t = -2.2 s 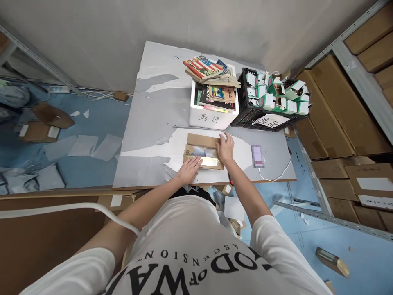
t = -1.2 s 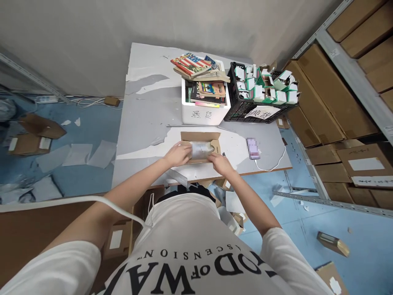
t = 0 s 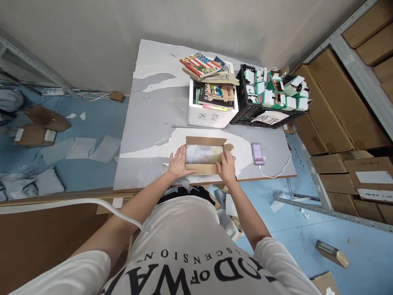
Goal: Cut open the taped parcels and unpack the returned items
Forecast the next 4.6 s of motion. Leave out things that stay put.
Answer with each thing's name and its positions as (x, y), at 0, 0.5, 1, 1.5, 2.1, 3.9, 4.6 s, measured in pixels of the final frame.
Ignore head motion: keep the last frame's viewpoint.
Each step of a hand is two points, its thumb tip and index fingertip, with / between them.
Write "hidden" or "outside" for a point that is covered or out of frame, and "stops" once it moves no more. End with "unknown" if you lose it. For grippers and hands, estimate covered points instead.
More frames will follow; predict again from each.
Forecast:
small cardboard box: (204, 155) (205, 153) (204, 153) (204, 148) (199, 143) stops
yellow and purple book: hidden hidden hidden hidden (211, 119) (224, 152) (218, 178)
white foam wrapping sheet: (203, 154) (199, 152) (199, 155) (204, 147) (215, 120) (145, 169) (137, 176)
left hand: (195, 169)/(186, 147) (196, 168)/(186, 146) (196, 168)/(185, 146) (193, 159)/(183, 138) (230, 160)/(221, 137) (151, 164)/(135, 170) (206, 171)/(205, 164)
right hand: (217, 162)/(219, 152) (210, 155)/(211, 146) (213, 158)/(210, 155) (221, 151)/(218, 148) (227, 143)/(224, 135) (240, 163)/(236, 153) (230, 165)/(222, 160)

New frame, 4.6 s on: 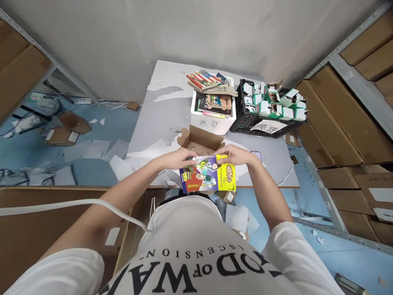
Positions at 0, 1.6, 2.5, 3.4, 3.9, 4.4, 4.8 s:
yellow and purple book: (208, 174) (200, 160) (212, 167) (204, 160) (170, 147) (153, 154) (162, 126)
right hand: (219, 163)/(213, 159) (219, 142)/(218, 145) (230, 140)/(223, 135) (214, 138)/(218, 140) (236, 144)/(233, 148) (241, 167)/(239, 170) (241, 162)/(239, 163)

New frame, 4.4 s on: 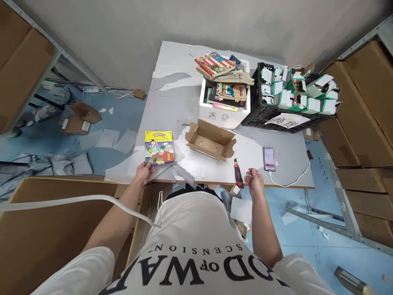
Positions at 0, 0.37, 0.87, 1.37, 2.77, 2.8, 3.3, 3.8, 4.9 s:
small cardboard box: (211, 141) (211, 141) (211, 141) (210, 143) (207, 152) (207, 153) (205, 158) (203, 155) (201, 156)
yellow and purple book: (160, 148) (167, 121) (230, 78) (232, 68) stops
red and black utility knife: (238, 174) (238, 174) (238, 174) (238, 174) (238, 174) (238, 174) hidden hidden (203, 156)
left hand: (153, 161)/(152, 161) (161, 142)/(159, 142) (201, 120)/(200, 115) (186, 152)/(187, 144) (190, 165)/(188, 159) (191, 165)/(187, 159) (194, 163)/(186, 158) (193, 161)/(185, 155) (193, 171)/(197, 162)
right hand: (253, 168)/(250, 170) (254, 163)/(251, 163) (243, 92)/(243, 90) (249, 101)/(243, 98) (226, 169)/(225, 167) (226, 168)/(226, 167) (224, 160)/(228, 165) unknown

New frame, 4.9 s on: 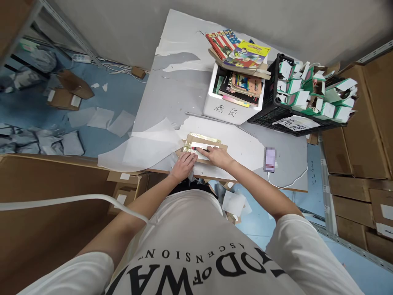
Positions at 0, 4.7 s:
red and black utility knife: (204, 150) (247, 169)
left hand: (193, 166)/(199, 157) (220, 181)/(221, 174)
right hand: (209, 155)/(196, 148) (242, 201)/(244, 195)

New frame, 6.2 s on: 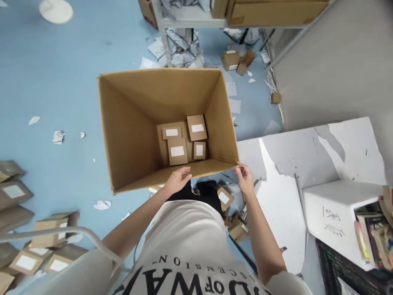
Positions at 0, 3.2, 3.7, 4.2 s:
flat taped parcel with white label: (177, 151) (172, 134) stops
right hand: (236, 169)/(235, 163) (181, 136)/(182, 131) (172, 132)/(168, 126) (182, 136)/(185, 134)

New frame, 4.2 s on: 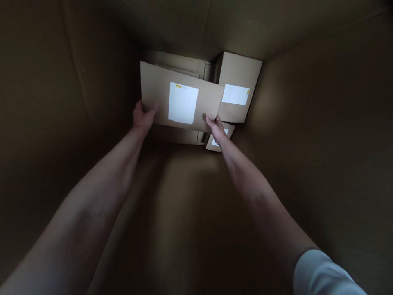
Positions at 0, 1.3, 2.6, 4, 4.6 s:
flat taped parcel with white label: (181, 98) hidden outside outside outside

